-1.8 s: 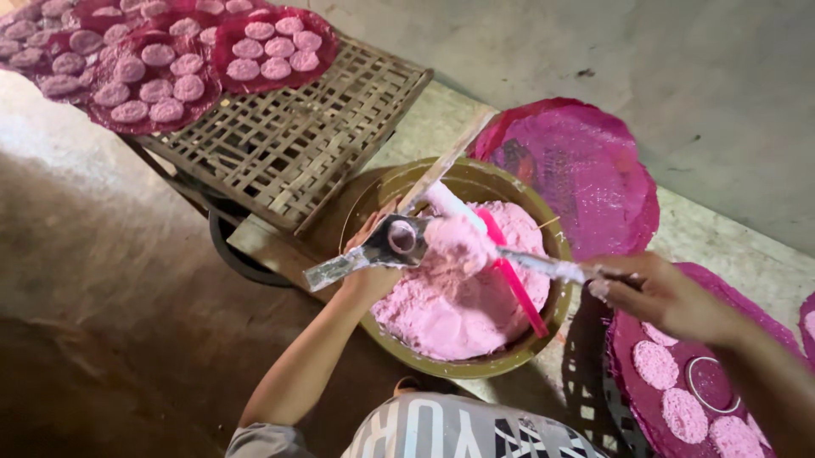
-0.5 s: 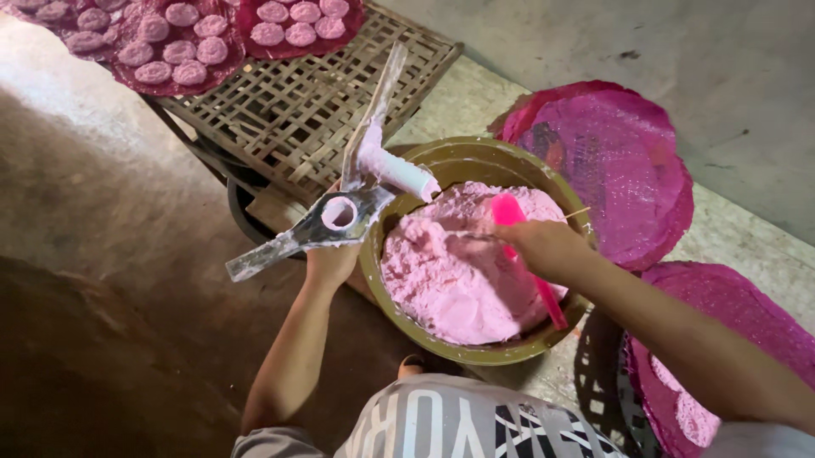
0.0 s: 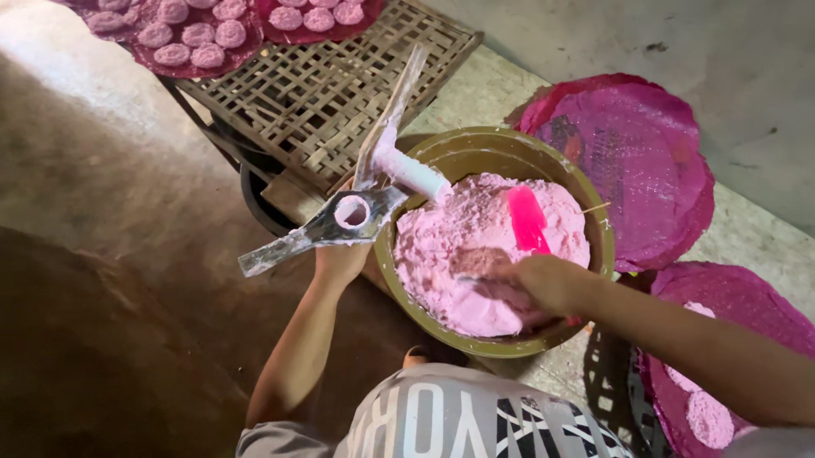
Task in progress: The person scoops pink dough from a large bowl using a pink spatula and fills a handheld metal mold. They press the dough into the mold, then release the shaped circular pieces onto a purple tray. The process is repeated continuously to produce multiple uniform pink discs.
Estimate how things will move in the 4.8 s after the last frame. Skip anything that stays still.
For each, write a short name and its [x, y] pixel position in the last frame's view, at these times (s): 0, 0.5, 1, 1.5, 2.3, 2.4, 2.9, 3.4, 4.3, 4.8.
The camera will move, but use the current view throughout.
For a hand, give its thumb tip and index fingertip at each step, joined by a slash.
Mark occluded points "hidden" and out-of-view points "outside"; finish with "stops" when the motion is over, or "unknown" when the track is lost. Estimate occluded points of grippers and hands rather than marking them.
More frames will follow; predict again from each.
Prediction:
metal dough press with plunger: [355, 206] [449, 213] [461, 229] [428, 194] [440, 163] [436, 158] [457, 248] [464, 247] [425, 206] [431, 192]
long metal knife: [497, 279] [520, 220] [524, 253] [480, 269] [501, 241] [491, 258] [542, 270] [548, 279] [474, 223] [479, 254]
left hand: [382, 212]/[368, 187] [470, 227]/[466, 212] [463, 242]/[477, 209] [446, 210]/[430, 165] [457, 195]/[456, 174] [449, 191]/[446, 165] [469, 257]/[469, 216] [467, 270]/[476, 243] [438, 212]/[420, 179] [445, 212]/[432, 167]
right hand: [511, 297]/[494, 289] [570, 270]/[561, 243] [540, 282]/[516, 243] [505, 306]/[499, 274] [520, 278]/[520, 247] [525, 287]/[519, 264] [528, 294]/[517, 267] [528, 283]/[529, 263] [519, 257]/[505, 234] [511, 283]/[500, 254]

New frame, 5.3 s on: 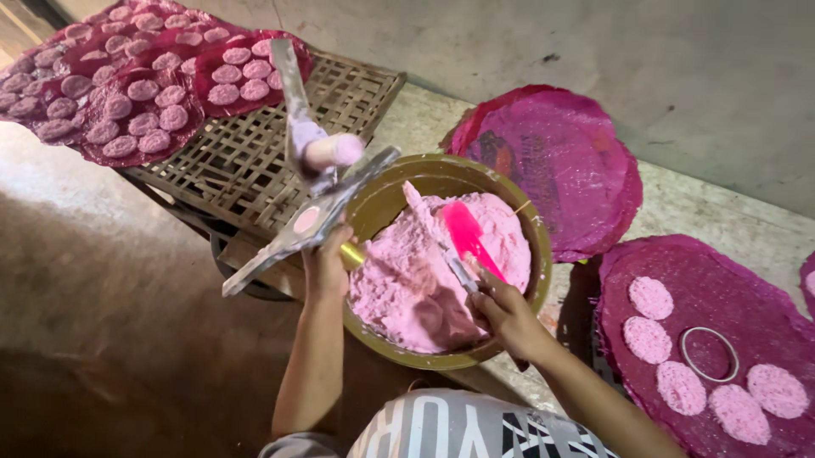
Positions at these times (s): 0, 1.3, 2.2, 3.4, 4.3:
metal dough press with plunger: [313, 204] [803, 378] [744, 299] [754, 295] outside
thin ring mold: [709, 354] [709, 354] [709, 354] [709, 354] [767, 319]
left hand: [352, 230]/[342, 210] [804, 403]/[787, 377] [657, 216]/[673, 220] [670, 214]/[688, 221] [703, 362]/[720, 287]
right hand: [469, 303]/[465, 288] outside/[806, 423] [809, 322]/[780, 369] [804, 318]/[783, 344] outside

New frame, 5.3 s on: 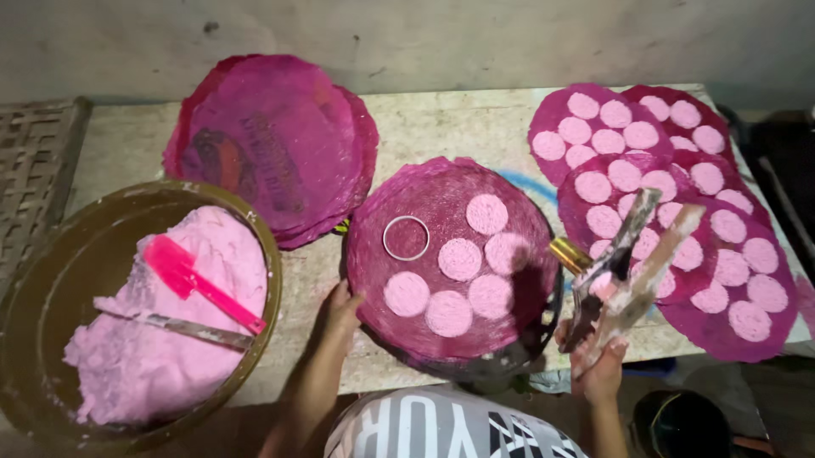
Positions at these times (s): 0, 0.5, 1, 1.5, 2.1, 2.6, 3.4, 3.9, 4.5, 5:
metal dough press with plunger: [624, 280] [581, 284] [593, 295] [455, 278] [428, 254] [418, 244] [427, 236] [450, 229] [532, 249] [551, 255]
thin ring mold: [406, 238] [406, 238] [409, 261] [412, 265] [414, 268] [414, 268] [414, 268] [414, 268] [417, 269] [409, 221]
left hand: [364, 289]/[362, 272] [374, 314]/[319, 289] [407, 290]/[403, 229] [362, 193]/[404, 196] [346, 201]/[363, 218] [340, 187]/[354, 204] [351, 181]/[365, 197] [387, 238]/[386, 223] [415, 299]/[416, 230] [412, 246]/[403, 184]
right hand: [628, 339]/[591, 306] [596, 334]/[568, 303] [603, 349]/[563, 312] [499, 285]/[486, 315] [459, 261]/[473, 282] [444, 255]/[453, 257] [455, 243]/[465, 256] [483, 246]/[480, 259] [556, 290]/[524, 293] [575, 297]/[539, 298]

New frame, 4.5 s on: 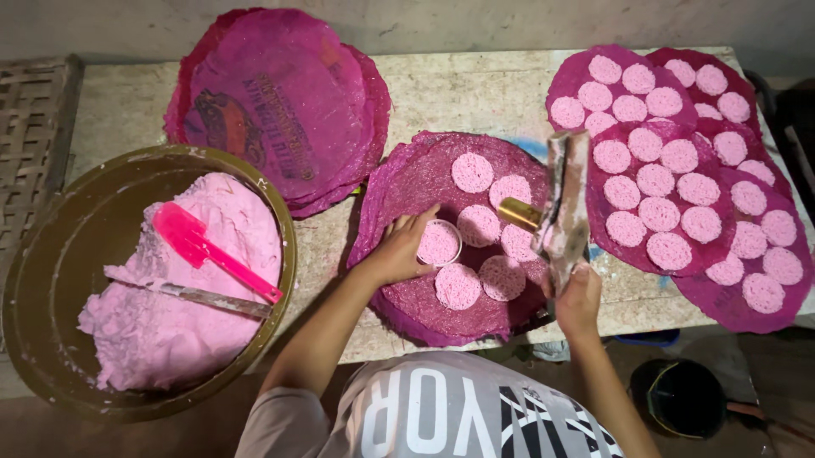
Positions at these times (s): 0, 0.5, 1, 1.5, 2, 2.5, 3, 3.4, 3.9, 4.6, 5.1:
metal dough press with plunger: [562, 223] [581, 229] [584, 235] [573, 241] [510, 261] [462, 431] outside outside outside outside outside
long metal knife: [195, 294] [195, 294] [195, 294] [195, 294] [195, 294] [195, 294] [174, 305] [156, 315] [131, 294] [69, 354] [128, 320]
thin ring mold: [438, 243] [429, 193] [430, 196] [428, 204] [430, 209] stops
left hand: [436, 274]/[436, 203] [432, 220]/[422, 153] [423, 192]/[418, 157] [408, 204]/[411, 178] [458, 283]/[461, 252] [420, 421]/[437, 392] outside/[82, 438] [19, 385]/[15, 374] outside outside outside
right hand: [587, 266]/[551, 268] [606, 272]/[566, 273] [610, 280]/[569, 278] [602, 282]/[563, 273] [548, 315]/[541, 294] [516, 453]/[500, 395] [234, 363]/[247, 332] [156, 335]/[154, 306] [121, 326]/[117, 319] [46, 453]/[50, 448] [194, 342]/[196, 300]

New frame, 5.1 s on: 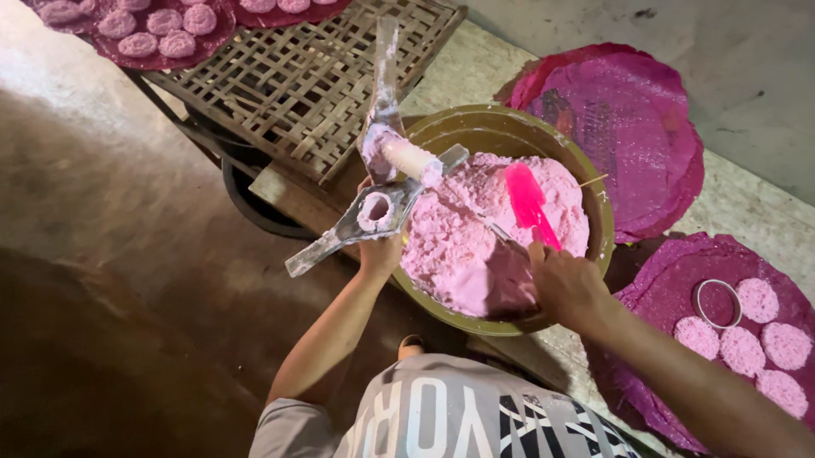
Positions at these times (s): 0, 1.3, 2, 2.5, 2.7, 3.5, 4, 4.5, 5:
metal dough press with plunger: [379, 201] [407, 201] [455, 233] [454, 220] [409, 190] [428, 163] [454, 227] [448, 234] [445, 223]
long metal knife: [507, 239] [551, 251] [560, 265] [565, 260] [544, 217] [484, 253] [550, 255] [556, 265] [546, 259]
left hand: [407, 209]/[384, 180] [417, 206]/[401, 168] [458, 238]/[465, 204] [455, 233]/[456, 184] [433, 198]/[427, 181] [441, 182]/[434, 145] [472, 240]/[459, 180] [471, 248]/[467, 209] [461, 244]/[457, 189]
right hand: [524, 286]/[544, 255] [602, 266]/[587, 264] [533, 280]/[511, 247] [534, 271]/[523, 238] [582, 265]/[580, 218] [508, 288]/[501, 258] [523, 273]/[511, 242] [483, 293]/[509, 252] [485, 288]/[503, 238]

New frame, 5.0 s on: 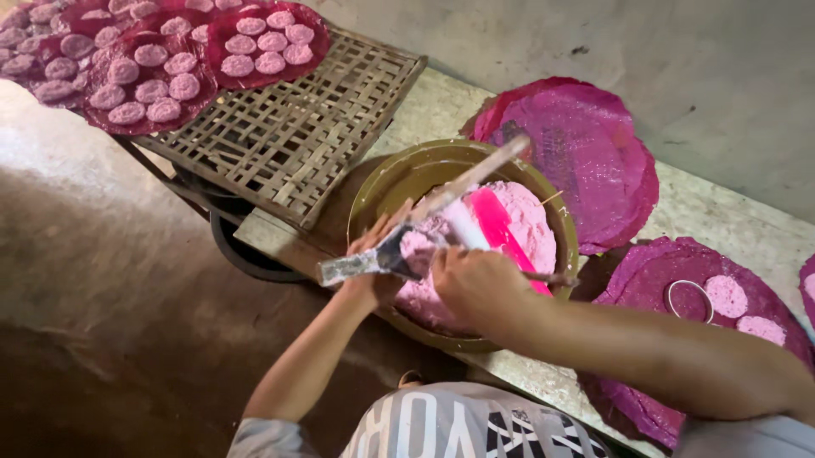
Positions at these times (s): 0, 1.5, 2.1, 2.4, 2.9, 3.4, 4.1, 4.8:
metal dough press with plunger: [405, 248] [337, 189] [634, 377] [759, 424] outside [788, 285] [746, 269] [743, 262]
long metal knife: [497, 271] [463, 276] [426, 277] stops
left hand: [423, 267]/[413, 217] [373, 218]/[369, 207] [601, 401]/[614, 372] [758, 431]/[759, 427] [797, 251]/outside [712, 207]/[729, 204] [668, 198]/[682, 205] [671, 189]/[688, 198]
right hand: [442, 302]/[453, 254] [476, 295]/[469, 267] [789, 441]/[760, 367] outside outside/[801, 424] outside/[805, 356] [798, 290]/[787, 329] [790, 282]/[780, 321]

